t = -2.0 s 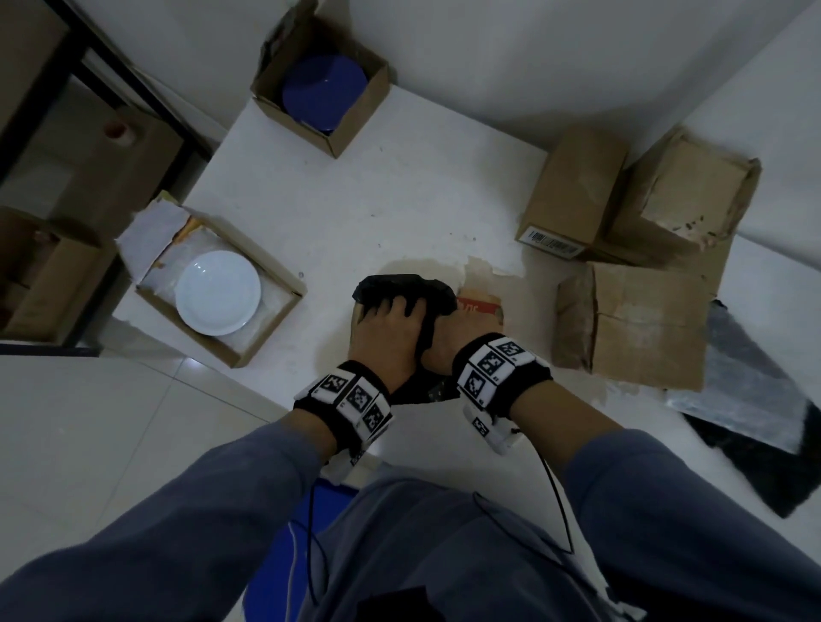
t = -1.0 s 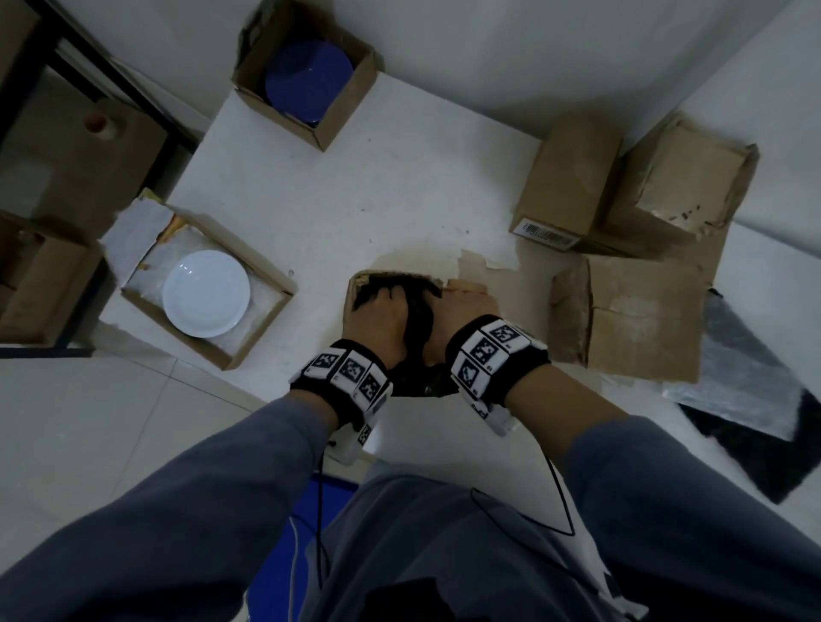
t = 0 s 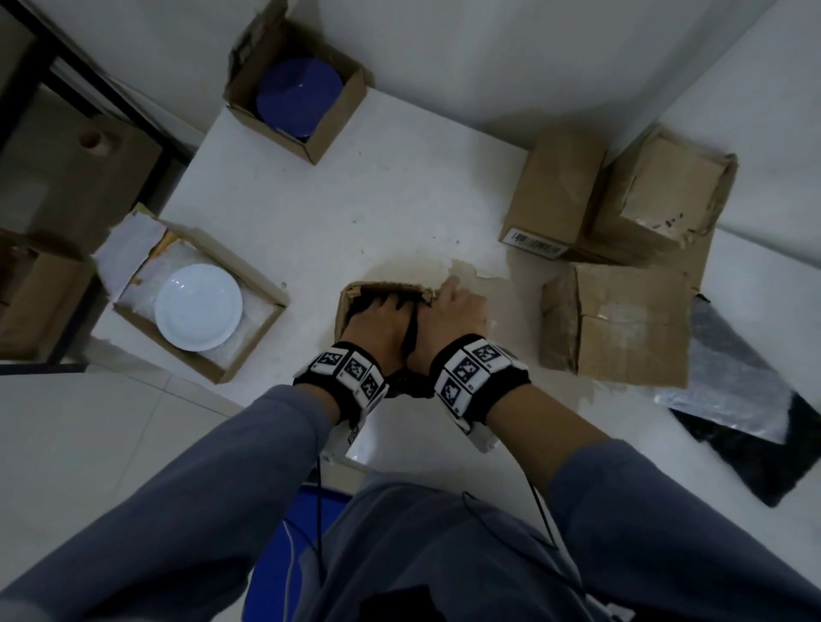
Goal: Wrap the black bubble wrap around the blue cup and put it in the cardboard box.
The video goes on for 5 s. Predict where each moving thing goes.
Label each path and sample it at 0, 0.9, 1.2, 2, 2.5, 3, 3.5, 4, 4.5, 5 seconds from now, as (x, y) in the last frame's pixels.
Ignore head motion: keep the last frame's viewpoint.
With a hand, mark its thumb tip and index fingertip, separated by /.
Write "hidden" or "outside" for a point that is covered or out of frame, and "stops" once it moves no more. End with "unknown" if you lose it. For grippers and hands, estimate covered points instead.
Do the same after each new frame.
small cardboard box with orange printed flap: (391, 330) (398, 311) (413, 318) (409, 320) (410, 319) (410, 325) (409, 323) (415, 319) (416, 323) (426, 320)
crumpled black bubble wrap: (400, 331) (382, 291) (407, 307) (424, 316) (426, 310) (428, 313) (429, 316) (435, 322) (436, 326) (449, 327)
left hand: (416, 348)/(411, 302) (402, 316)/(423, 294) (395, 324)/(406, 308) (424, 351)/(410, 303) (434, 350)/(427, 298) (434, 346)/(423, 300) (425, 352)/(411, 304) (420, 340)/(414, 300) (424, 350)/(411, 298) (450, 344)/(432, 299)
right hand: (416, 345)/(434, 307) (445, 324)/(438, 308) (436, 364)/(433, 352) (438, 350)/(452, 318) (439, 340)/(451, 312) (440, 335)/(453, 308) (434, 343)/(449, 319) (432, 354)/(447, 325) (439, 353)/(449, 333) (459, 341)/(476, 330)

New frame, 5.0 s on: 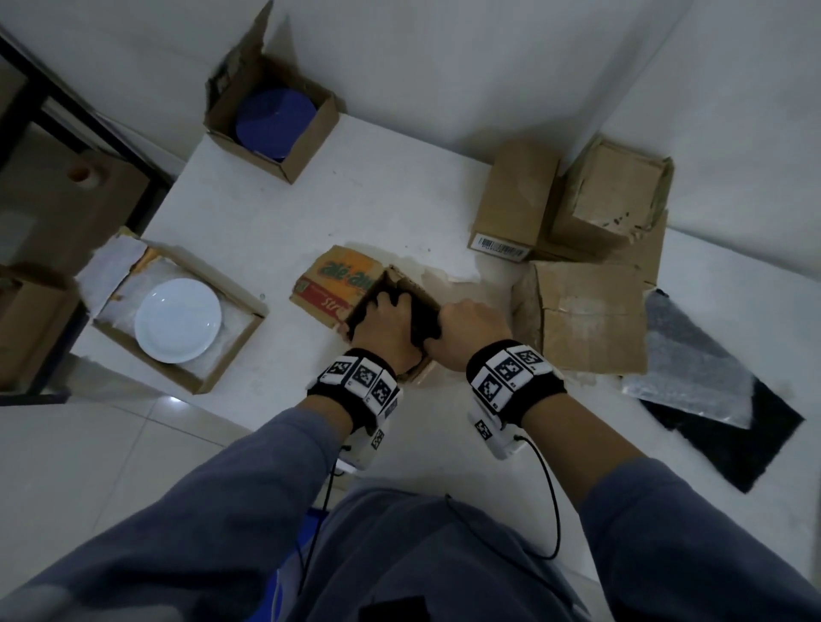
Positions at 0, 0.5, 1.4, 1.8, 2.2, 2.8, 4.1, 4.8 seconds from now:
small cardboard box with orange printed flap: (398, 321) (395, 322) (402, 326) (404, 325) (406, 328) (417, 351) (432, 342) (435, 338)
crumpled black bubble wrap: (408, 314) (407, 323) (411, 323) (414, 325) (402, 360) (402, 360) hidden hidden
left hand: (422, 343)/(403, 301) (406, 356)/(404, 305) (407, 358)/(421, 305) (414, 349)/(425, 309) (359, 288)/(322, 279) (377, 337)/(379, 329) (394, 376)/(447, 294) (442, 400)/(479, 324)
right hand: (428, 338)/(446, 327) (426, 344)/(439, 333) (423, 350)/(435, 353) (422, 354)/(435, 357) (422, 360)/(439, 355) (418, 260)/(448, 260) (464, 355)/(483, 336) (466, 361)/(481, 337)

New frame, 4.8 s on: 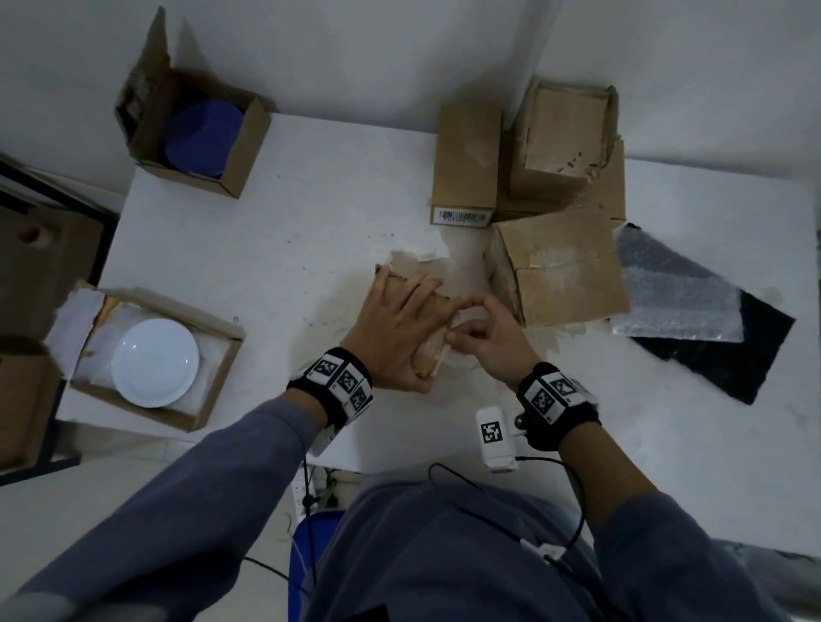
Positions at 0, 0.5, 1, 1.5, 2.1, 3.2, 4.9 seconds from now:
small cardboard box with orange printed flap: (413, 323) (411, 325) (407, 326) (390, 310) (384, 296) (386, 294) (394, 117)
left hand: (433, 382)/(454, 299) (435, 379)/(451, 298) (441, 381)/(449, 300) (424, 345)/(464, 303) (402, 340)/(320, 284) (394, 339)/(345, 302) (402, 143)/(433, 136)
right hand: (449, 339)/(458, 311) (445, 339)/(458, 306) (441, 339)/(464, 312) (430, 343)/(447, 328) (402, 336)/(421, 278) (407, 340)/(423, 272) (490, 269)/(503, 238)

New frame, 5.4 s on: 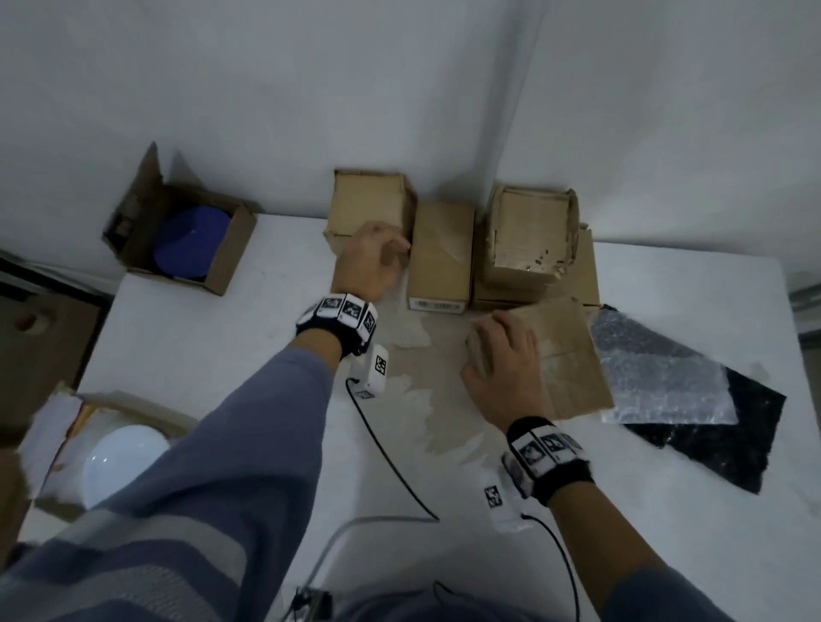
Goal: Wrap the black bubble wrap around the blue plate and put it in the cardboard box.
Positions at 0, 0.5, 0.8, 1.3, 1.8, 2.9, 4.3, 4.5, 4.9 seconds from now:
Malkist cardboard box: (183, 236) (183, 236) (183, 236) hidden hidden hidden hidden (392, 443) (367, 437)
blue plate: (192, 242) (192, 242) (192, 242) hidden hidden hidden hidden (398, 460) (385, 457)

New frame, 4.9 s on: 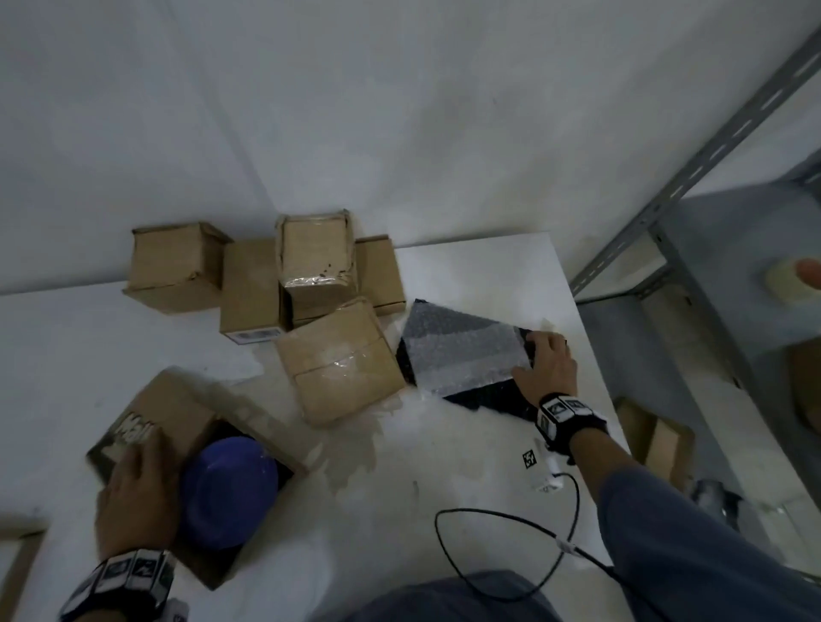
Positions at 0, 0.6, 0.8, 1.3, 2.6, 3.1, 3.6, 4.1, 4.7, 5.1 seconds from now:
Malkist cardboard box: (205, 477) (175, 469) stops
clear bubble wrap sheet: (464, 350) (454, 343) (470, 327) (438, 264) hidden hidden hidden hidden hidden hidden
black bubble wrap sheet: (494, 391) (494, 391) (494, 391) (485, 350) (430, 378) (380, 415) (380, 424) (363, 413) (379, 414) (395, 416)
left hand: (177, 481)/(159, 442) (425, 385)/(430, 363) (474, 356)/(475, 315) (423, 278)/(414, 277) (327, 351)/(348, 344) (252, 328)/(275, 324) (331, 393)/(323, 374) (303, 360)/(293, 366) (331, 366)/(296, 325) (357, 379)/(302, 319)
right hand: (517, 373)/(528, 348) (496, 343)/(500, 336) (503, 316)/(506, 308) (487, 375)/(492, 349) (482, 388)/(493, 332) (419, 390)/(426, 404) (415, 347)/(416, 345) (429, 306)/(415, 312) (420, 311)/(411, 314) (415, 337)/(411, 316)

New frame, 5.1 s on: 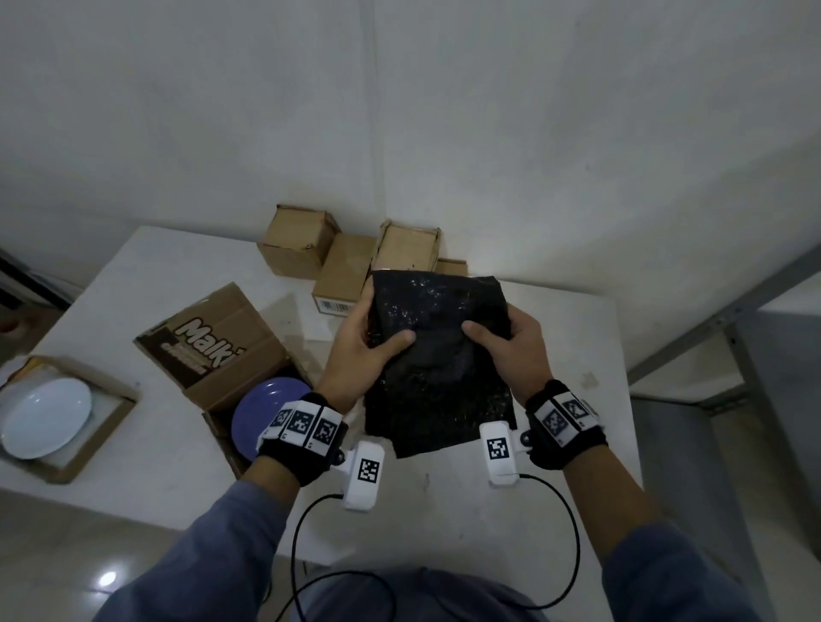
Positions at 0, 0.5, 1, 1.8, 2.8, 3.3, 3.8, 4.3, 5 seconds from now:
black bubble wrap sheet: (437, 360) (391, 386) (262, 411) stops
left hand: (414, 335)/(388, 279) (355, 393)/(330, 345) (230, 435)/(213, 418) (247, 433)/(255, 392) (234, 436)/(250, 371) (230, 433)/(243, 372) (236, 434)/(249, 370) (238, 430)/(244, 368) (218, 437)/(244, 369)
right hand: (468, 321)/(470, 306) (419, 358)/(429, 327) (289, 376)/(283, 355) (279, 393)/(291, 361) (277, 425)/(279, 370) (282, 413)/(286, 376) (286, 416)/(291, 372) (267, 407)/(295, 373) (294, 424)/(291, 367)

